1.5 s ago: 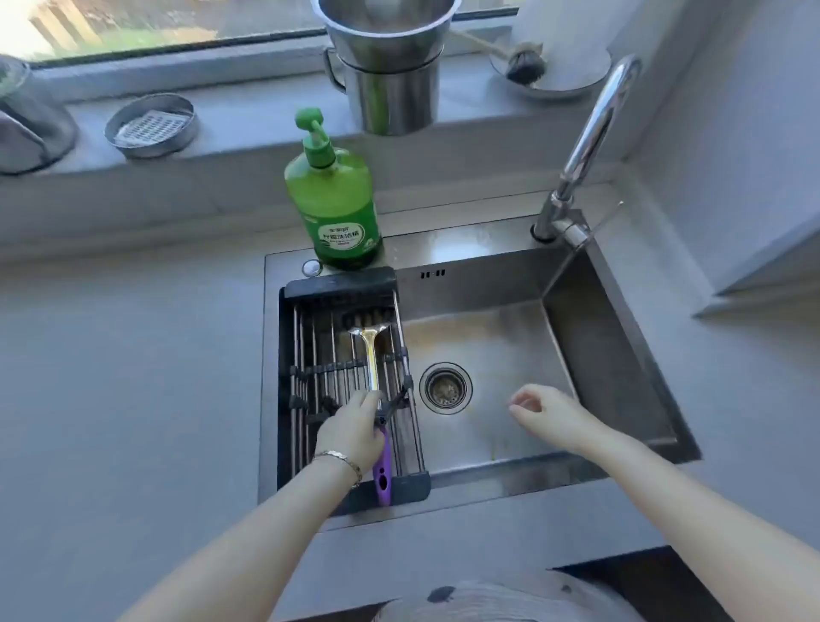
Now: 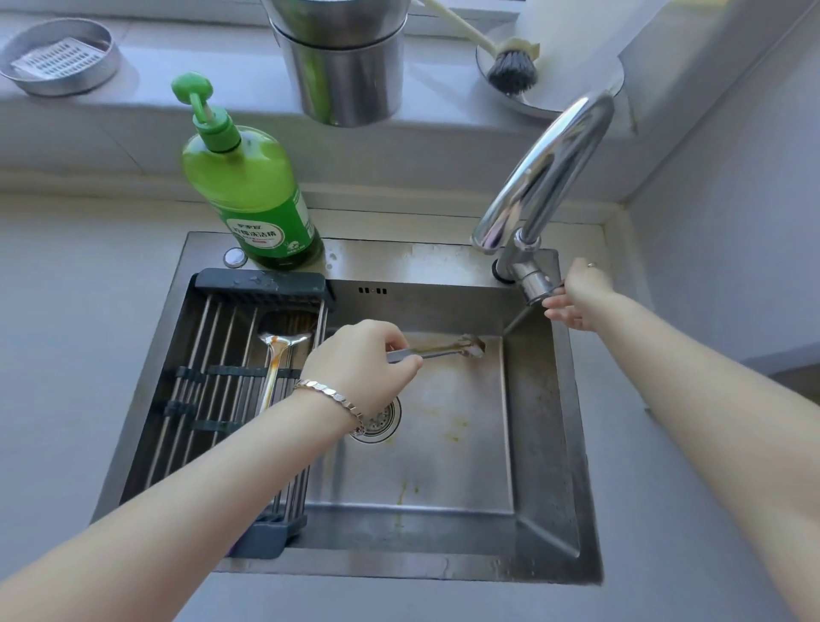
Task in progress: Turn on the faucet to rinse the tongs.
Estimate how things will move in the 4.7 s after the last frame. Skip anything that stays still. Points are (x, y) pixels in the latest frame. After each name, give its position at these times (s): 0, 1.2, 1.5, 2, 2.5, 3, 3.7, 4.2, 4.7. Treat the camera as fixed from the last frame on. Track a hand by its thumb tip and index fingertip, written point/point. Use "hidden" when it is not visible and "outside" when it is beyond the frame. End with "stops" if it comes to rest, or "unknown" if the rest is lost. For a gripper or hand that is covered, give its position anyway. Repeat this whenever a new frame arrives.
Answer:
metal tongs: (433, 350) (395, 340) (395, 357) (435, 346) (456, 318) (388, 344) (369, 354) (371, 373) (400, 344)
left hand: (419, 346)/(411, 352) (378, 362)/(376, 370) (374, 399)/(362, 417) (429, 338)/(400, 397) (439, 317)/(431, 355) (360, 353)/(367, 362) (346, 364)/(351, 377) (379, 415)/(359, 360) (404, 373)/(400, 360)
right hand: (577, 267)/(548, 297) (435, 306)/(427, 308) (428, 282)/(417, 319) (435, 323)/(440, 331) (476, 286)/(481, 297) (449, 292)/(418, 318) (424, 314)/(416, 316) (430, 357)/(429, 334) (469, 303)/(459, 297)

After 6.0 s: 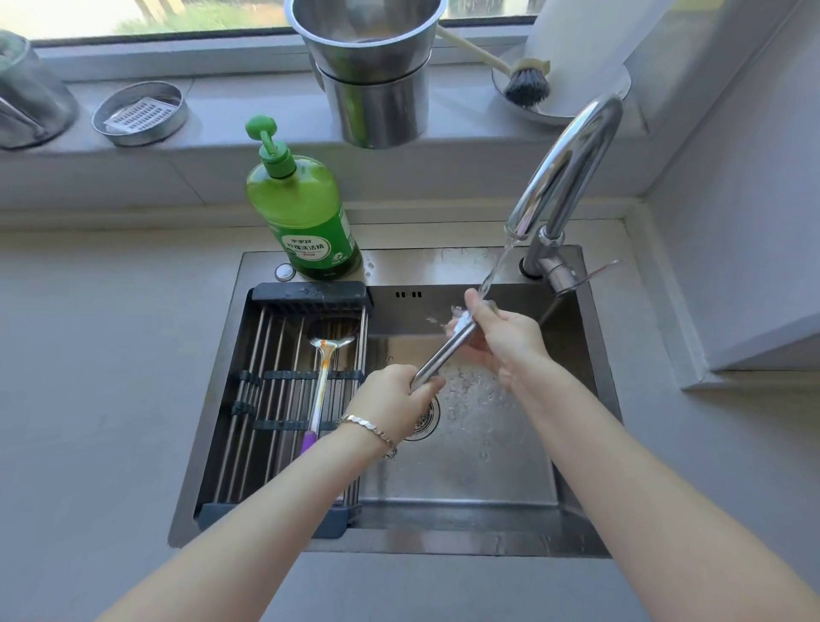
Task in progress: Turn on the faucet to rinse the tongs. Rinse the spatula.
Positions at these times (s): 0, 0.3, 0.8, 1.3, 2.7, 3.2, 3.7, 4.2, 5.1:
metal tongs: (442, 355) (458, 324) (507, 299) (431, 334) (484, 369) (493, 381) (473, 416) stops
metal spatula with purple handle: (316, 408) (316, 408) (316, 408) (316, 408) (316, 408) (316, 408) (320, 393) (267, 422) (291, 468)
left hand: (442, 372)/(419, 400) (447, 336)/(448, 363) (483, 314)/(468, 344) (423, 364)/(428, 384) (486, 433)/(481, 436) (389, 404)/(393, 404) (320, 424)/(306, 426) (301, 406)/(283, 447) (373, 411)/(340, 437)
right hand: (464, 291)/(456, 314) (481, 285)/(469, 298) (519, 281)/(512, 283) (464, 279)/(459, 287) (449, 408)/(454, 426) (484, 425)/(485, 427) (490, 431)/(491, 438) (488, 389)/(477, 370) (414, 404)/(419, 330)

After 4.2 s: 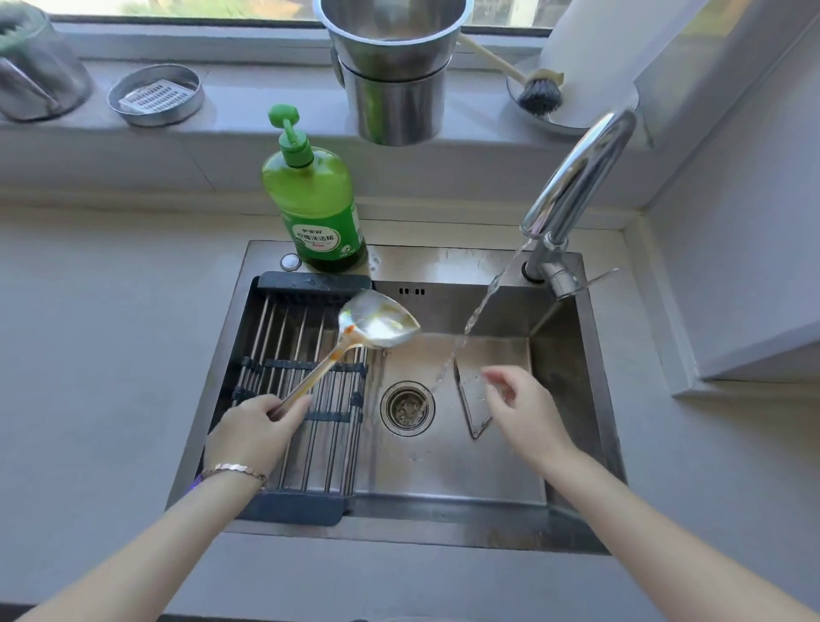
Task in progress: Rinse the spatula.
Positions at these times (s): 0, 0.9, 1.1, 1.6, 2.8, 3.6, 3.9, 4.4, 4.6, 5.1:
metal spatula with purple handle: (304, 387) (371, 398) (382, 396) (420, 380) (437, 336) (440, 347) (429, 360) (393, 395) (383, 387) (363, 402)
left hand: (307, 391)/(287, 430) (379, 399)/(345, 423) (387, 397)/(354, 419) (405, 391)/(371, 415) (392, 370)/(376, 374) (383, 369)/(368, 370) (377, 380)/(359, 381) (394, 406)/(347, 419) (362, 415)/(324, 404) (336, 435)/(305, 411)
right hand: (490, 384)/(480, 365) (423, 391)/(427, 322) (419, 374)/(436, 317) (459, 351)/(472, 314) (449, 326)/(451, 320) (422, 349)/(434, 338) (464, 342)/(466, 339) (450, 391)/(438, 391) (485, 396)/(470, 394) (444, 401)/(466, 342)

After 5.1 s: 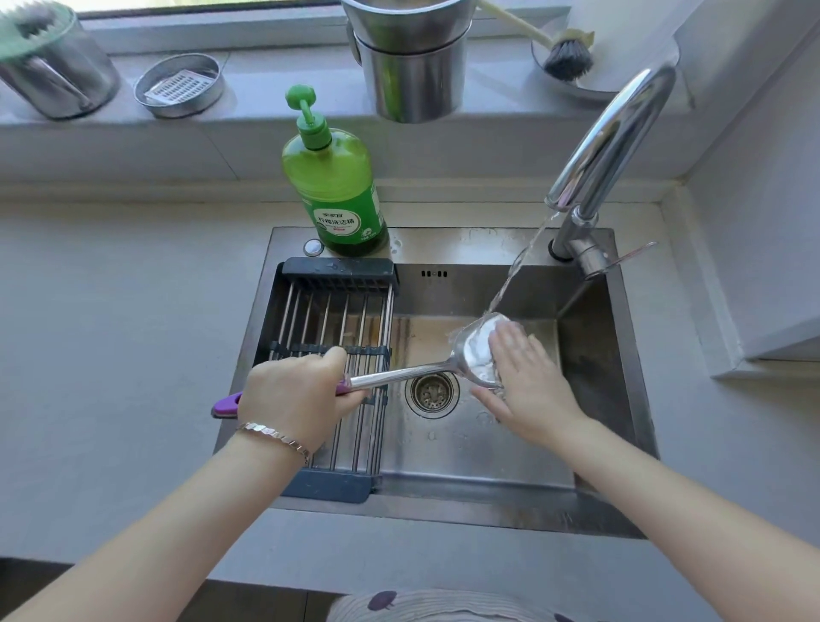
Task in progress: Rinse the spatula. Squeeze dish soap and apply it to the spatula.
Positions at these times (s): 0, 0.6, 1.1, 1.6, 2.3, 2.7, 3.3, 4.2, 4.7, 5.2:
metal spatula with purple handle: (381, 378) (377, 371) (378, 377) (486, 327) (457, 351) (359, 349) (307, 295) (312, 294) (308, 294) (297, 301)
chrome faucet lever: (627, 258) (627, 258) (627, 258) (627, 258) (629, 241) (626, 251) stops
left hand: (360, 416)/(329, 392) (374, 369)/(333, 367) (368, 368)/(338, 371) (471, 307)/(471, 312) (450, 341)/(434, 330) (346, 330)/(352, 331) (333, 283)/(307, 298) (335, 282)/(309, 299) (331, 281)/(305, 297) (320, 286)/(294, 304)
right hand: (467, 382)/(489, 324) (460, 361)/(472, 298) (513, 394)/(508, 373) (586, 326)/(575, 321) (604, 242)/(661, 223) (514, 327)/(503, 327) (289, 98)/(309, 153) (286, 94)/(283, 113) (288, 90)/(290, 120) (312, 92)/(297, 134)

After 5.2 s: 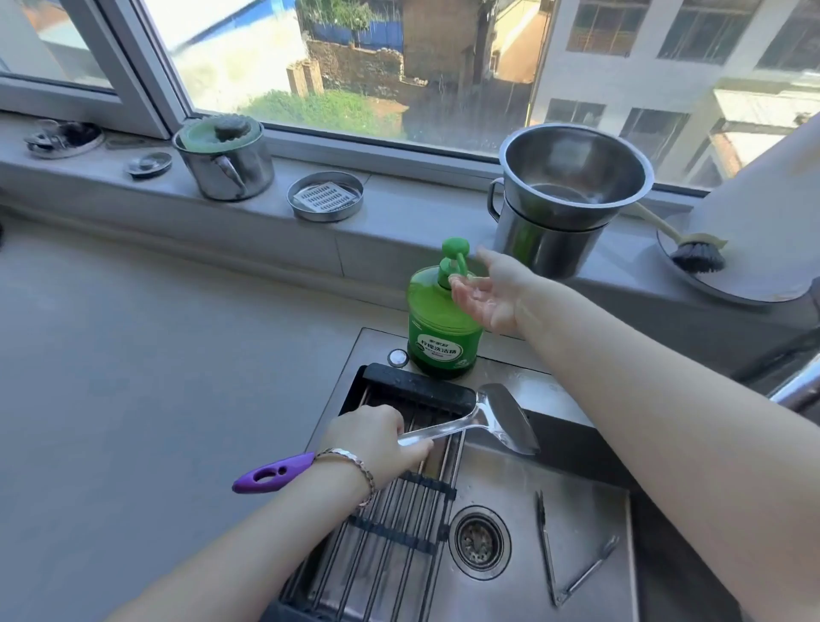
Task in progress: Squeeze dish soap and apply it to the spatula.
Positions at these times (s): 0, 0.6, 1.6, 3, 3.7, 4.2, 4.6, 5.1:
metal spatula with purple handle: (402, 440) (488, 555) (522, 605) outside (528, 618) outside (550, 606) outside
left hand: (430, 431)/(399, 442) (541, 558)/(471, 560) outside outside (559, 620)/outside outside outside outside
right hand: (469, 248)/(449, 283) (615, 571)/(606, 461) outside/(646, 510) outside/(635, 512) outside/(668, 558) outside/(589, 582) outside/(638, 621) (704, 593)/(688, 604)

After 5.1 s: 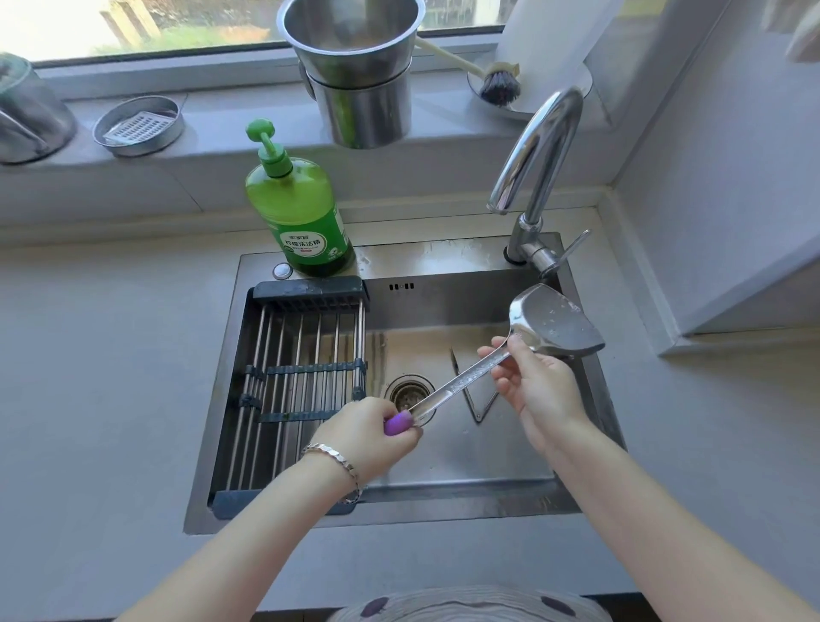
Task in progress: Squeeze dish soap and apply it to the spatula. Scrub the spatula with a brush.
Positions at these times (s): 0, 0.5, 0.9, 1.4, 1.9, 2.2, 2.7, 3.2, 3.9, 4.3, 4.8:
metal spatula with purple handle: (433, 401) (427, 398) (426, 393) (420, 387) (417, 391) (416, 396) (417, 389) (412, 362) (316, 310) (310, 316) (299, 310)
left hand: (417, 419)/(396, 438) (405, 410)/(384, 437) (406, 405)/(379, 434) (400, 400)/(373, 433) (395, 401)/(364, 434) (396, 404)/(368, 436) (401, 426)/(390, 438) (374, 316)/(398, 334) (288, 282)/(295, 284) (288, 293)/(294, 293) (281, 288)/(277, 289)
right hand: (507, 335)/(492, 343) (505, 387)/(481, 365) (464, 397)/(431, 384) (462, 388)/(422, 376) (498, 374)/(444, 359) (502, 384)/(465, 359) (440, 368)/(423, 378) (397, 353)/(381, 342) (241, 121)/(250, 160) (247, 135)/(251, 149) (272, 132)/(259, 160)

